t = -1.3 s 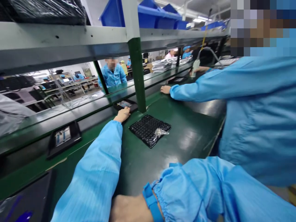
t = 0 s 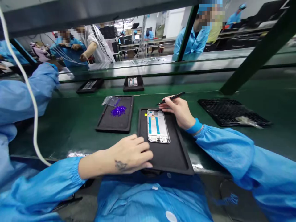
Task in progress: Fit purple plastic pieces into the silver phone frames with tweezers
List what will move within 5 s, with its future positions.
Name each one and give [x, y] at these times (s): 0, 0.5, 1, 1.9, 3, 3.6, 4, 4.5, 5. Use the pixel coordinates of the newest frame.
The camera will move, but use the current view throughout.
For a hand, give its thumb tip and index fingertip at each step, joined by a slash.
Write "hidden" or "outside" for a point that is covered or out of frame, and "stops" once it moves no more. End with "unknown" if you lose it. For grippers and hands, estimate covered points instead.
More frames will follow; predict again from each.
black tweezers: [172, 98] [174, 103] stops
silver phone frame: [158, 126] [158, 132] [158, 134] stops
tiny purple plastic piece: hidden hidden hidden hidden hidden [124, 106] [143, 109] [141, 107] [140, 109]
left hand: [150, 161]/[145, 156] [159, 152]/[154, 148] [122, 107]/[121, 109] [127, 110]/[126, 113] [124, 112]/[124, 112] [125, 105]/[125, 107] [145, 107]/[144, 111] [142, 105]/[142, 109] [141, 107]/[141, 111]
right hand: [164, 97]/[164, 101] [165, 103]/[164, 104] [164, 106]/[164, 108] [165, 104]/[164, 107] [164, 106]/[163, 111] [164, 105]/[163, 110] [164, 105]/[163, 107] [164, 105]/[162, 111] [164, 105]/[163, 108]

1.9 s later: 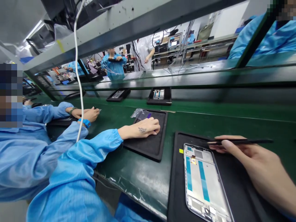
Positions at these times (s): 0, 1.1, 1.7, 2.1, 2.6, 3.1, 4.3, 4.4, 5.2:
black tweezers: [240, 142] [236, 143] [237, 143] [238, 144] [239, 143] [238, 144] [226, 141] [219, 139] [214, 139]
tiny purple plastic piece: hidden hidden [155, 128] [183, 142] [179, 137] [176, 138] [184, 146] stops
left hand: [157, 132]/[155, 134] [153, 132]/[152, 132] [156, 127]/[156, 129] [187, 140]/[184, 143] [181, 136]/[180, 139] [179, 137]/[178, 140] [188, 144]/[186, 150] [187, 141]/[185, 148] [188, 141]/[182, 149]
right hand: [221, 141]/[215, 141] [217, 141]/[213, 146] [218, 141]/[213, 144] [219, 141]/[213, 142] [218, 141]/[212, 146] [218, 141]/[213, 141] [205, 141]/[201, 140] [203, 137]/[198, 137] [199, 138]/[195, 137]

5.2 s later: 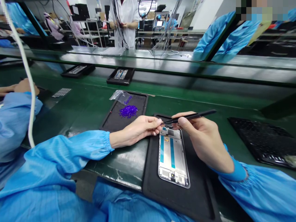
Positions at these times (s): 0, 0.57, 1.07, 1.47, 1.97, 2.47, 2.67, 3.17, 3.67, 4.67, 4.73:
black tweezers: [190, 117] [190, 118] [194, 113] [186, 116] [184, 120] [183, 121] [187, 119] [184, 120] stops
silver phone frame: [173, 155] [173, 155] [173, 156] [175, 156] [181, 158] [181, 157] [181, 157] [180, 156] [179, 155] stops
left hand: [169, 120]/[161, 127] [167, 123]/[162, 128] [167, 186]/[165, 175] [164, 181]/[169, 186] [171, 185]/[176, 175] [171, 188]/[175, 175] [171, 186]/[175, 175] [172, 184]/[175, 177] [172, 182]/[176, 177] [173, 187]/[174, 176] [173, 187]/[174, 176]
right hand: [177, 117]/[173, 116] [177, 118]/[173, 118] [182, 113]/[180, 115] [177, 116]/[176, 119] [175, 121]/[173, 123] stops

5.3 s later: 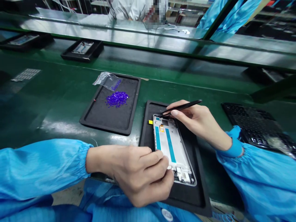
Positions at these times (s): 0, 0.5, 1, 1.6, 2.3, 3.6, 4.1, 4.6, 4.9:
black tweezers: [182, 107] [188, 96] [238, 90] [194, 135] [196, 122] [215, 101] [212, 101] [216, 100] [218, 100]
black foam tray: [174, 157] [174, 157] [182, 157] [174, 66] [148, 64] stops
silver phone frame: [173, 149] [173, 153] [176, 147] [172, 63] [148, 61] stops
left hand: [166, 185]/[169, 171] [162, 168]/[160, 163] [157, 174]/[148, 167] [157, 81]/[159, 74] [156, 157]/[168, 152] [159, 155]/[177, 160] [159, 161]/[178, 161] [166, 167]/[182, 162] [167, 169]/[183, 162]
right hand: [169, 110]/[166, 111] [180, 95]/[173, 98] [226, 89]/[203, 92] [191, 136]/[179, 129] [192, 122]/[184, 123] [204, 102]/[204, 98] [204, 102]/[203, 98] unknown

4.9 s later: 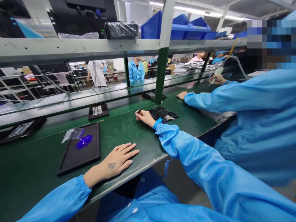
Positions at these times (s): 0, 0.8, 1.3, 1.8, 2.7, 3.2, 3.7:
black tweezers: [138, 112] [139, 114] [133, 124] [134, 129] [142, 131] [146, 133] [147, 115]
black foam tray: [153, 96] [153, 96] [153, 96] [153, 96] [147, 99] [139, 102] [125, 129]
silver phone frame: [152, 94] [152, 94] [152, 94] [152, 94] [148, 97] [139, 99] [120, 123]
left hand: [131, 161]/[138, 151] [135, 175]/[143, 162] [134, 172]/[142, 160] [134, 174]/[140, 167] [153, 105]/[152, 103] [136, 107]/[136, 106] [119, 146]/[118, 146]
right hand: [134, 115]/[134, 113] [134, 116]/[134, 117] [130, 126]/[128, 126] [131, 131]/[128, 129] [145, 147]/[142, 146] [142, 133]/[140, 131] [141, 115]/[138, 113]

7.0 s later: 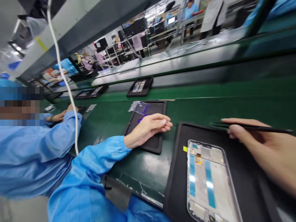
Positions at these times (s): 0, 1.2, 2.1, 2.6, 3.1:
black tweezers: [252, 128] [250, 110] [213, 126] stops
left hand: [171, 121]/[171, 120] [183, 132]/[183, 130] [184, 134]/[182, 131] stops
right hand: [234, 125]/[225, 124] [218, 110]/[220, 112] [197, 126]/[194, 126] stops

